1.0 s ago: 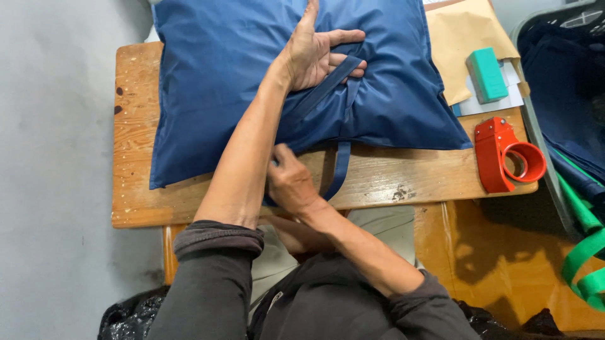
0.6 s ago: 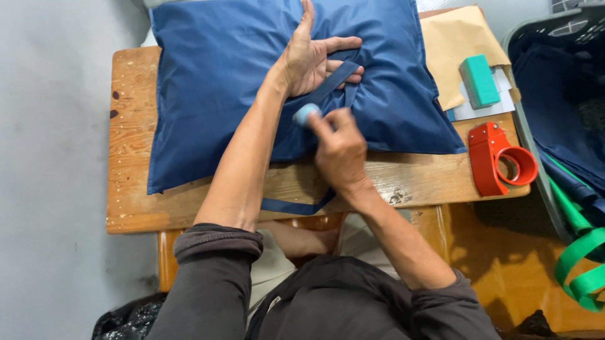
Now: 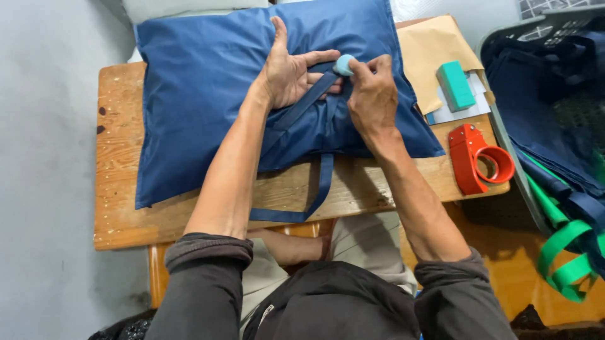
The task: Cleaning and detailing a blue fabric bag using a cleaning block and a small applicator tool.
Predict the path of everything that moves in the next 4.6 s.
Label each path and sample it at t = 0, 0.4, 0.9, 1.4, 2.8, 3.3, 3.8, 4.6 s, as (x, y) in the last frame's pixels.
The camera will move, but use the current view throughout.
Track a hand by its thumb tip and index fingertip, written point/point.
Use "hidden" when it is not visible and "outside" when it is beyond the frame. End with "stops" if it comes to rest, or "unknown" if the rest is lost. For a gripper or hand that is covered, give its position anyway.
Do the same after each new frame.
blue fabric pillow bag: (279, 94) (279, 96) (275, 96) (277, 98) (269, 105) (278, 143) (286, 143) (271, 121)
small light blue brush: (348, 68) (288, 205) (463, 144) (455, 121) (437, 102) stops
left hand: (273, 19)/(342, 55) (319, 53)/(337, 62) (305, 233)/(306, 222) (257, 200)/(245, 195) (181, 202)/(170, 203) (140, 247)/(112, 225) (3, 183)/outside (222, 214)/(232, 226)
right hand: (357, 75)/(346, 66) (296, 201)/(281, 194) (453, 145)/(459, 136) (444, 133)/(456, 111) (397, 89)/(401, 86) (431, 115)/(426, 95) (555, 75)/(500, 79) (362, 136)/(394, 113)

